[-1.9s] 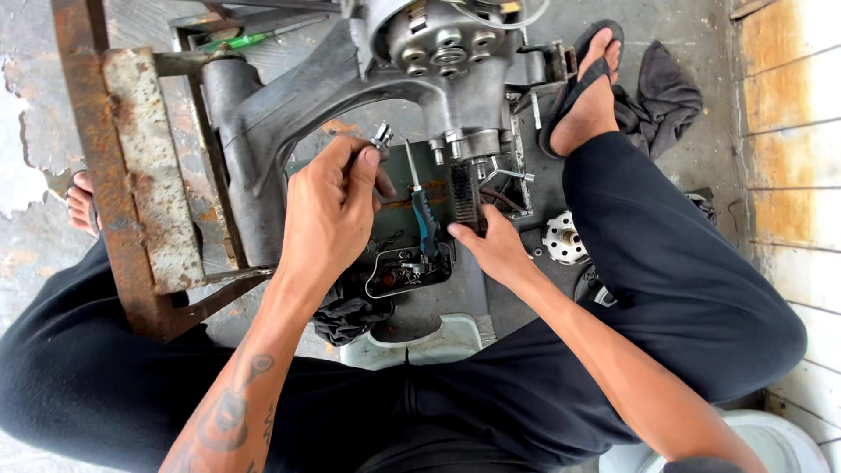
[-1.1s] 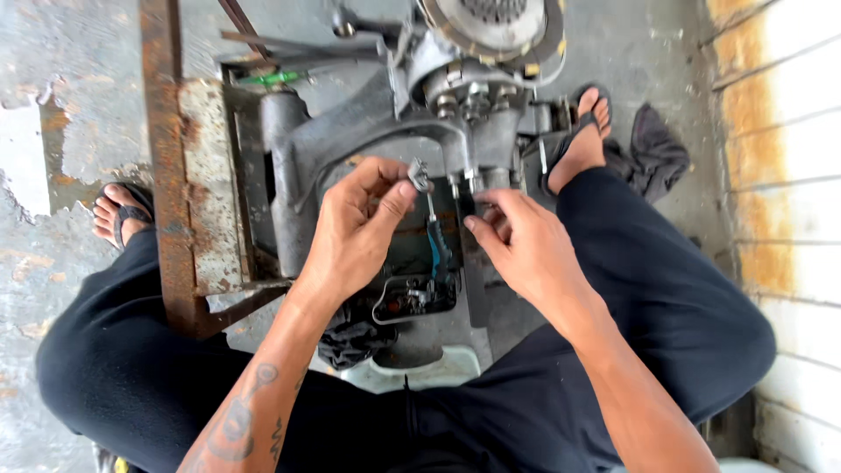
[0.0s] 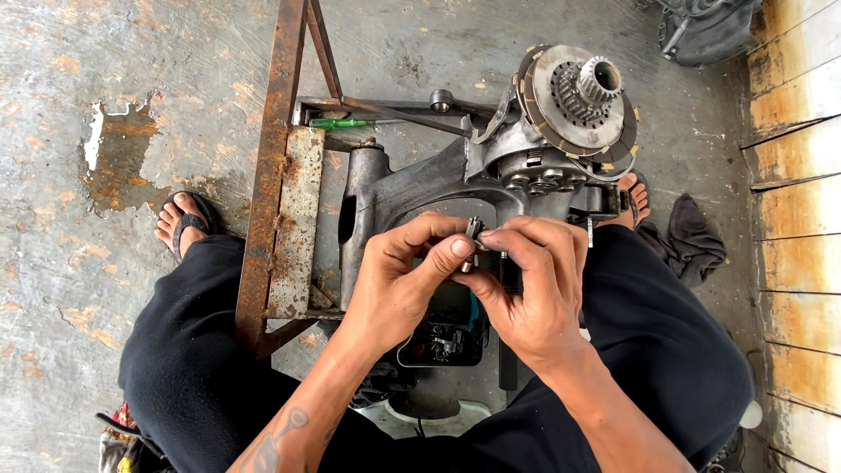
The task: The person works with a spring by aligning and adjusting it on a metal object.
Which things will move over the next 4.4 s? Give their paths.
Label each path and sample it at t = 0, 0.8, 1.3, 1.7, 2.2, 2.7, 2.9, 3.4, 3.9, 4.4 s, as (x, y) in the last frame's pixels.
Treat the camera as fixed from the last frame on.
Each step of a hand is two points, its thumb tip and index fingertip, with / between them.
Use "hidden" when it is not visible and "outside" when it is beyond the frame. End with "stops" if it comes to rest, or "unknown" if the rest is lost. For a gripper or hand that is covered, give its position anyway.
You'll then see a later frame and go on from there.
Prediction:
small metal part with spring-loaded pin: (472, 240) (470, 243) (447, 282) (457, 289) (454, 290) (452, 302) (458, 290) (474, 255) (473, 249) (473, 293)
left hand: (467, 234)/(478, 239) (458, 244)/(469, 246) (449, 246)/(451, 263) (455, 257)/(461, 269) (445, 241)/(445, 280) (452, 269)/(456, 283) (450, 257)/(469, 257) (460, 247)/(458, 237) (462, 248)/(457, 261) (448, 266)/(469, 262)
right hand: (461, 269)/(488, 232) (459, 269)/(481, 244) (437, 305)/(458, 279) (442, 314)/(466, 286) (444, 320)/(465, 288) (446, 330)/(463, 304) (452, 325)/(469, 293) (465, 285)/(489, 251) (467, 273)/(486, 247) (479, 323)/(494, 283)

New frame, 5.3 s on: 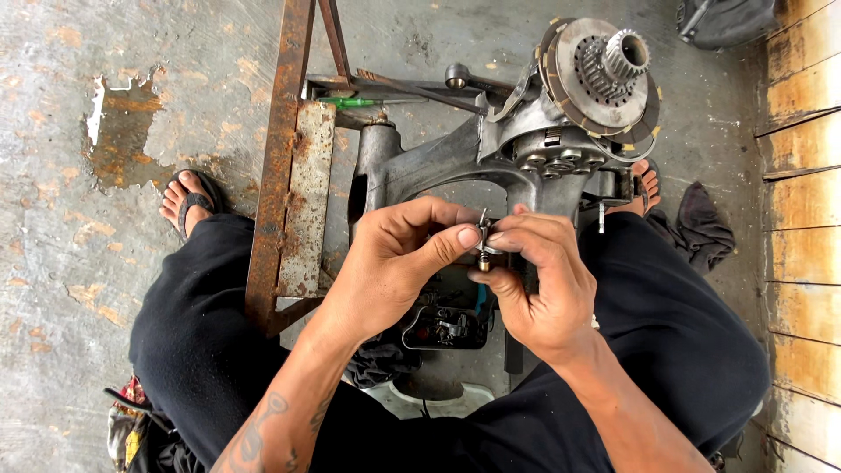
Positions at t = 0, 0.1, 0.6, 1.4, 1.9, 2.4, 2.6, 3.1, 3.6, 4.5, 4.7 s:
small metal part with spring-loaded pin: (484, 240) (482, 241) (474, 253) (487, 245) (488, 241) (483, 228) (489, 229) (486, 206) (478, 216) (481, 225) (491, 242)
left hand: (472, 236)/(480, 228) (468, 228)/(483, 223) (458, 213)/(463, 246) (473, 235)/(500, 220) (479, 237)/(493, 224) (478, 225)/(474, 213) (475, 225)/(483, 214) (473, 229)/(492, 201) (463, 214)/(494, 202) (464, 218)/(477, 208) (478, 230)/(488, 227)
right hand: (479, 265)/(497, 241) (478, 266)/(496, 240) (469, 281)/(488, 245) (477, 268)/(520, 244) (472, 275)/(504, 238) (463, 266)/(506, 220) (473, 267)/(509, 226) (470, 246)/(527, 199) (468, 242)/(514, 203) (456, 269)/(509, 231) (475, 275)/(524, 223)

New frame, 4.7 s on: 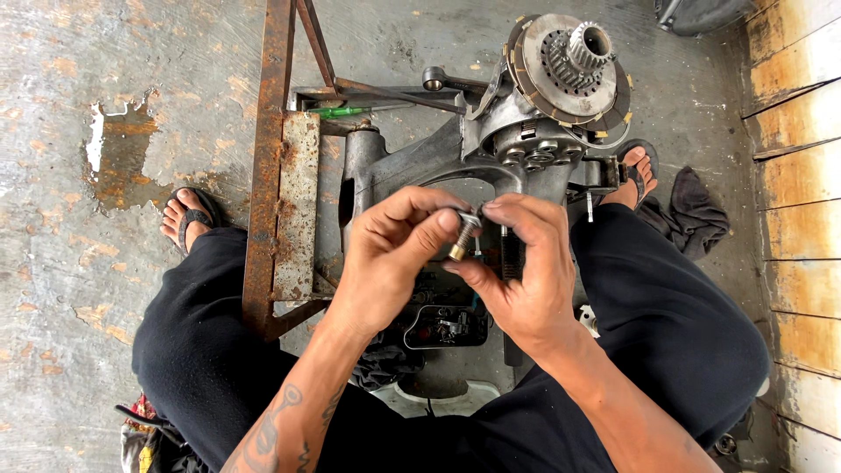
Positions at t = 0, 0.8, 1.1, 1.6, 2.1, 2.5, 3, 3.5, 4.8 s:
small metal part with spring-loaded pin: (467, 230) (475, 226) (481, 219) (468, 221) (477, 229) (475, 228) (475, 230) (474, 227) (457, 203)
left hand: (452, 219)/(463, 216) (462, 234)/(466, 224) (472, 236)/(470, 227) (451, 215)/(456, 211) (458, 229)/(468, 233) (453, 231)/(468, 234) (456, 238)/(471, 235) (456, 233)/(466, 230) (451, 213)/(451, 206)
right hand: (454, 263)/(497, 210) (458, 263)/(496, 222) (464, 247)/(498, 216) (446, 264)/(481, 209) (462, 256)/(482, 230) (459, 256)/(479, 228) (462, 261)/(484, 238) (458, 256)/(481, 234) (469, 223)/(465, 226)

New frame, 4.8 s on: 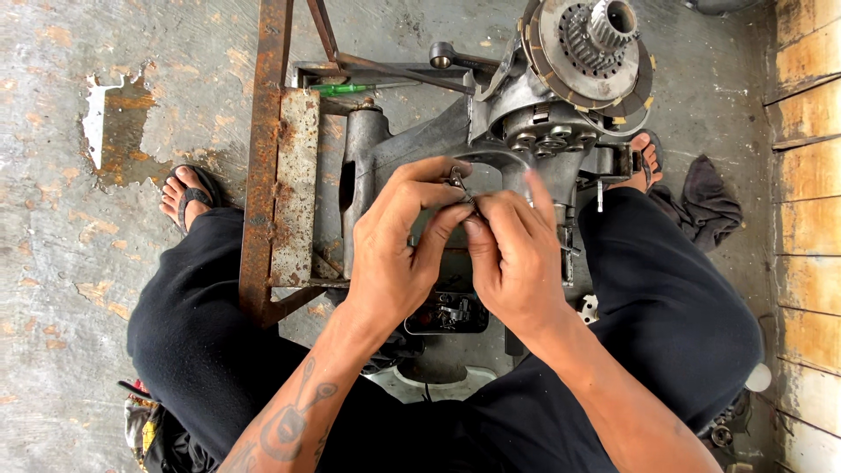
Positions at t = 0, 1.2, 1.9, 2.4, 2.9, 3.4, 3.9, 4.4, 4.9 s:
small metal part with spring-loaded pin: (464, 193) (476, 222) (477, 221) (469, 208) (475, 205) (475, 205) (465, 206) (473, 215) (473, 217)
left hand: (457, 205)/(458, 197) (473, 228)/(478, 223) (464, 242)/(477, 243) (464, 236)/(467, 217) (468, 224)/(462, 211) (471, 219)/(484, 169) (470, 217)/(456, 206) (461, 219)/(475, 218) (459, 227)/(474, 226)
right hand: (475, 214)/(471, 217) (453, 251)/(486, 226) (474, 258)/(499, 244) (468, 245)/(458, 257) (466, 241)/(473, 244) (480, 232)/(476, 226) (457, 244)/(485, 201) (459, 249)/(498, 221) (464, 249)/(492, 227)

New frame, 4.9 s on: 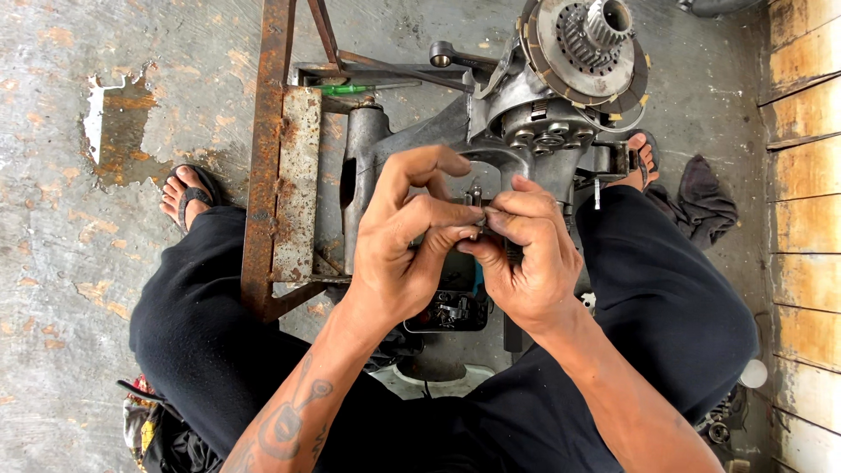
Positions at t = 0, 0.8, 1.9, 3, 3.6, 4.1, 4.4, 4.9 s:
small metal part with spring-loaded pin: (474, 210) (463, 197) (469, 194) (470, 187) (475, 199) (480, 201) (478, 199) (487, 192)
left hand: (461, 219)/(476, 218) (448, 195)/(456, 199) (466, 197)/(481, 169) (458, 191)/(451, 174) (461, 196)/(460, 200) (463, 203)/(469, 204) (453, 199)/(463, 198) (453, 203)/(478, 200)
right hand: (466, 242)/(492, 221) (464, 220)/(480, 205) (468, 222)/(478, 223) (465, 222)/(482, 206) (463, 235)/(494, 193) (473, 223)/(501, 199) (470, 226)/(492, 203) (482, 220)/(466, 224)

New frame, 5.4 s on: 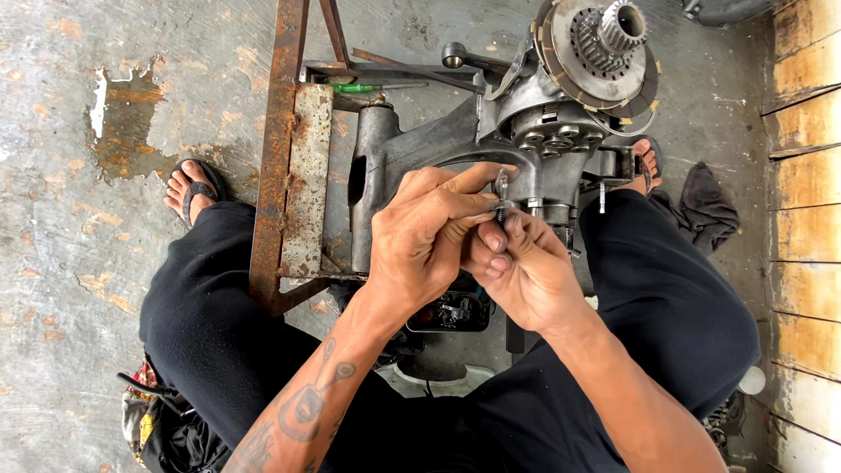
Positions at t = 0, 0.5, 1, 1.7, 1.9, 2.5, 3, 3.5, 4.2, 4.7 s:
small metal part with spring-loaded pin: (502, 196) (488, 202) (490, 205) (481, 193) (493, 205) (508, 222) (510, 231) (503, 225) (503, 220) (503, 216)
left hand: (474, 205)/(487, 208) (461, 203)/(477, 211) (469, 205)/(484, 203) (464, 185)/(474, 179) (483, 197)/(486, 194) (486, 229)/(503, 224) (479, 235)/(502, 235) (471, 223)/(496, 227) (489, 232)/(494, 212) (495, 243)/(484, 195)
right hand: (509, 223)/(497, 232) (504, 213)/(505, 256) (504, 228)/(471, 234) (471, 222)/(506, 188) (475, 234)/(509, 197) (483, 253)/(525, 234) (488, 257)/(529, 246) (474, 258)/(521, 235) (482, 256)/(541, 198) (500, 244)/(482, 241)

